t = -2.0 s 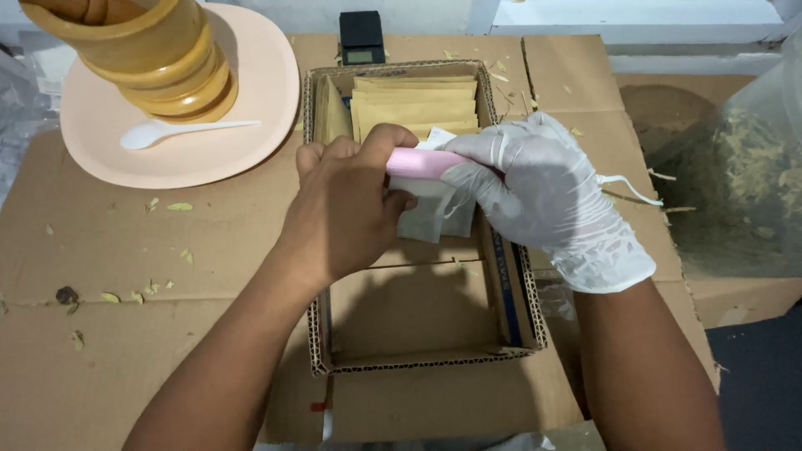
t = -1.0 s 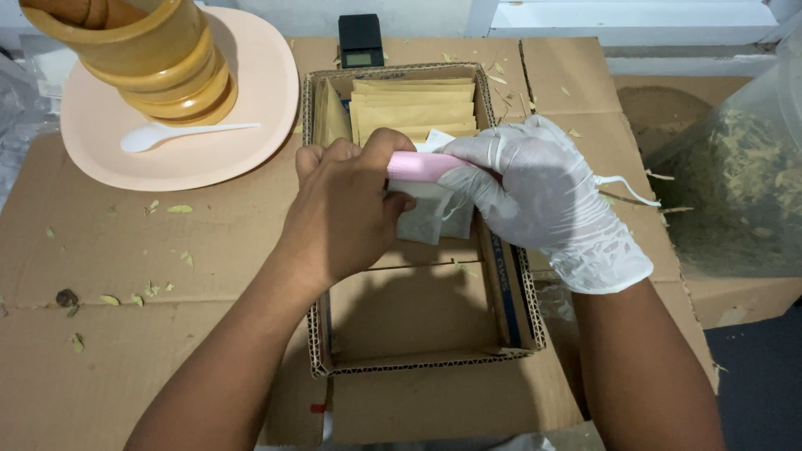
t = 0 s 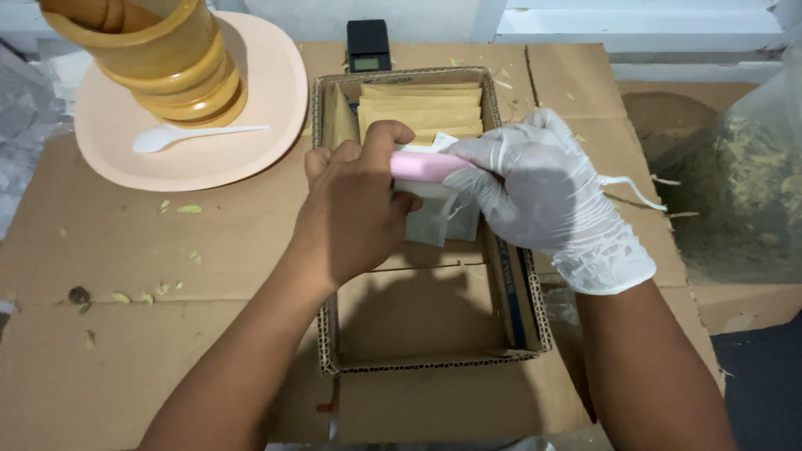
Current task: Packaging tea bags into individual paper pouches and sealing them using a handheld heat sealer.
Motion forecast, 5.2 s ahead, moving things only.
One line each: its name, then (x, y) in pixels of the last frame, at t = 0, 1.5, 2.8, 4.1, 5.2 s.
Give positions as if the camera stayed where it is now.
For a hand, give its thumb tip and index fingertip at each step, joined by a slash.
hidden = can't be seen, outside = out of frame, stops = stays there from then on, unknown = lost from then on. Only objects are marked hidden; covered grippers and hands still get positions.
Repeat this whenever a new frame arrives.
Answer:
left hand: (408, 200)/(407, 143) (402, 200)/(403, 145) (404, 204)/(404, 164) stops

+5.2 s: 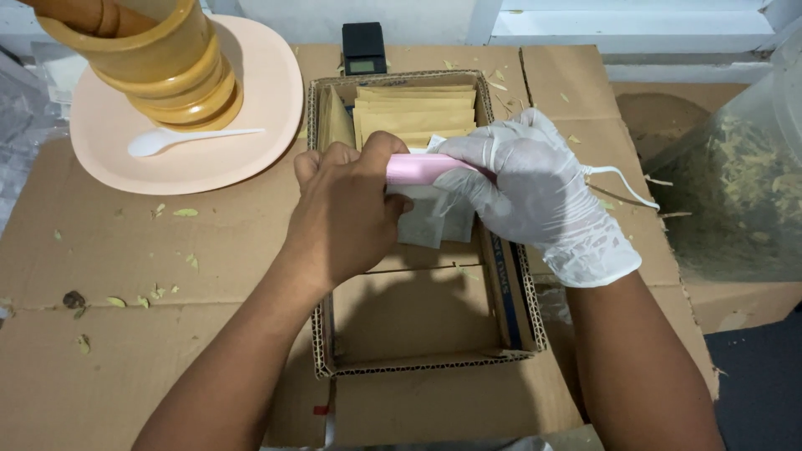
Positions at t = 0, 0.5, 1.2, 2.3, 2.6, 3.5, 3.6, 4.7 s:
pink handheld heat sealer: (431, 168) (431, 168) (431, 171) (433, 162) (492, 150) (670, 216) (669, 218) (625, 228)
left hand: (401, 205)/(400, 165) (400, 206)/(399, 164) (403, 204)/(399, 169) (377, 221)/(376, 184) (398, 219)/(403, 195) (566, 218)/(583, 232) (563, 222)/(592, 237) (401, 219)/(400, 196)
right hand: (437, 170)/(432, 173) (436, 170)/(429, 169) (440, 169)/(435, 155) (440, 171)/(438, 146) (470, 166)/(508, 167) (592, 231)/(649, 255) (593, 236)/(654, 261) (457, 221)/(446, 218)

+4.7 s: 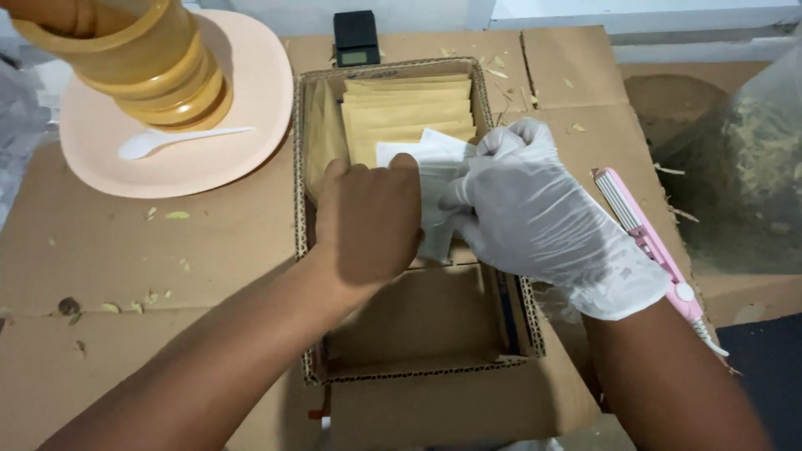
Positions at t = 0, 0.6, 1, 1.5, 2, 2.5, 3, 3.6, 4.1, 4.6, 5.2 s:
white filled tea bag: (435, 207) (436, 204) (434, 203) (396, 207) (343, 227) (344, 213) (358, 203) stops
brown paper pouch: (555, 251) (555, 251) (555, 251) (555, 251) (555, 251) (555, 251) (555, 251) (555, 251) (555, 251) (557, 231) (582, 196)
left hand: (399, 216)/(398, 192) (387, 217)/(395, 178) (385, 220)/(393, 181) (383, 225)/(361, 201) (317, 240)/(309, 217) (308, 217)/(314, 214) (383, 207)/(376, 198) (527, 209)/(543, 179) (534, 242)/(522, 201) (518, 161)/(537, 169) (560, 148)/(567, 139)
right hand: (456, 219)/(445, 216) (448, 221)/(446, 199) (439, 213)/(452, 208) (417, 194)/(396, 204) (331, 243)/(303, 167) (363, 190)/(313, 134) (437, 193)/(419, 145) (577, 215)/(592, 162) (581, 261)/(575, 213) (571, 256)/(571, 230) (592, 230)/(595, 204)

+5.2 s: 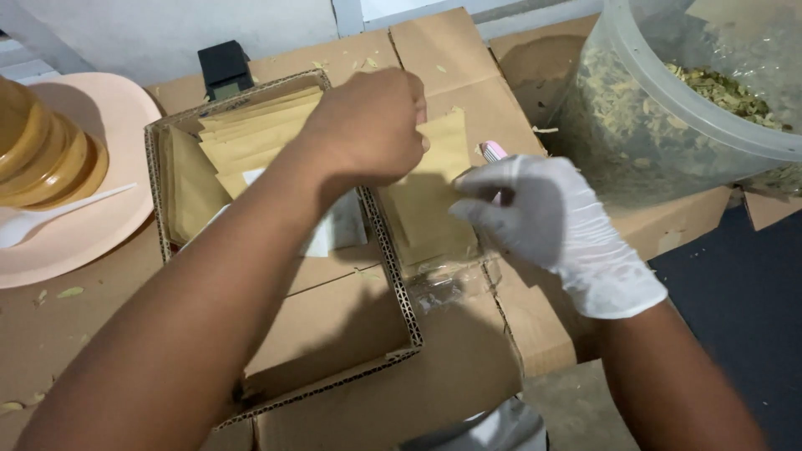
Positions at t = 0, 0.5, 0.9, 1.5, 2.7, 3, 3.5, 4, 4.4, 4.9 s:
brown paper pouch: (426, 182) (333, 143) (193, 246) (209, 297) (228, 280) (244, 290) (201, 313) (199, 301) (227, 254) (223, 243)
left hand: (409, 140)/(417, 130) (284, 122)/(268, 101) (265, 287)/(130, 151) (312, 325)/(233, 215) (303, 297)/(242, 235) (304, 296)/(267, 257) (250, 248)/(234, 260) (245, 236)/(215, 178) (295, 282)/(217, 161) (294, 288)/(210, 164)
right hand: (455, 208)/(457, 183) (412, 176)/(403, 109) (274, 169)/(266, 110) (213, 234)/(213, 149) (238, 227)/(223, 190) (260, 236)/(215, 198) (240, 235)/(198, 196) (261, 221)/(187, 156) (263, 217)/(244, 133) (247, 220)/(245, 136)

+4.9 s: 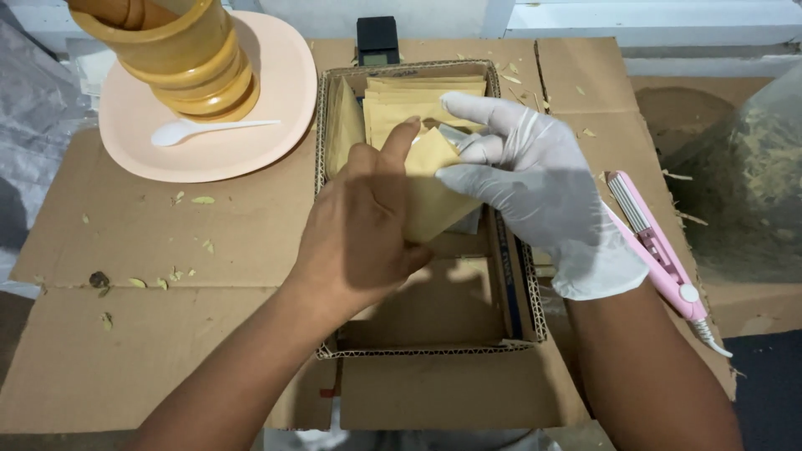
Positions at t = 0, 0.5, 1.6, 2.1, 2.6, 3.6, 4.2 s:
brown paper pouch: (435, 188) (433, 184) (423, 186) (417, 205) (434, 183) (432, 202) (435, 190)
left hand: (433, 251)/(408, 118) (438, 260)/(411, 132) (435, 248)/(389, 162) (441, 235)/(383, 130) (450, 261)/(400, 123) (446, 279)/(420, 147) (443, 261)/(408, 140)
right hand: (443, 175)/(448, 101) (444, 167)/(441, 95) (436, 180)/(434, 108) (429, 205)/(426, 182) (452, 179)/(461, 63) (451, 202)/(439, 70) (442, 196)/(444, 85)

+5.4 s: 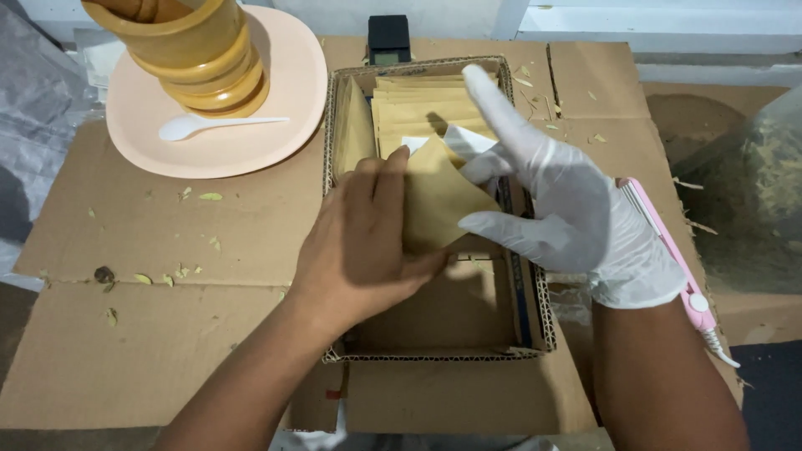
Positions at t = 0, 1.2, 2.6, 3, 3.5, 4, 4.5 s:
white filled tea bag: hidden hidden (383, 177) (393, 173) (467, 145) (480, 138) (481, 132)
brown paper pouch: (440, 198) (419, 216) (381, 214) (388, 211) (431, 202) (441, 199) (432, 203)
left hand: (442, 257)/(404, 159) (443, 249)/(406, 176) (408, 262)/(355, 167) (419, 259)/(363, 161) (448, 245)/(419, 170) (458, 246)/(432, 160) (447, 244)/(420, 166)
right hand: (462, 206)/(480, 73) (451, 236)/(438, 118) (411, 182)/(372, 192) (407, 179)/(396, 168) (503, 145)/(473, 132) (478, 153)/(488, 121) (485, 131)/(507, 93)

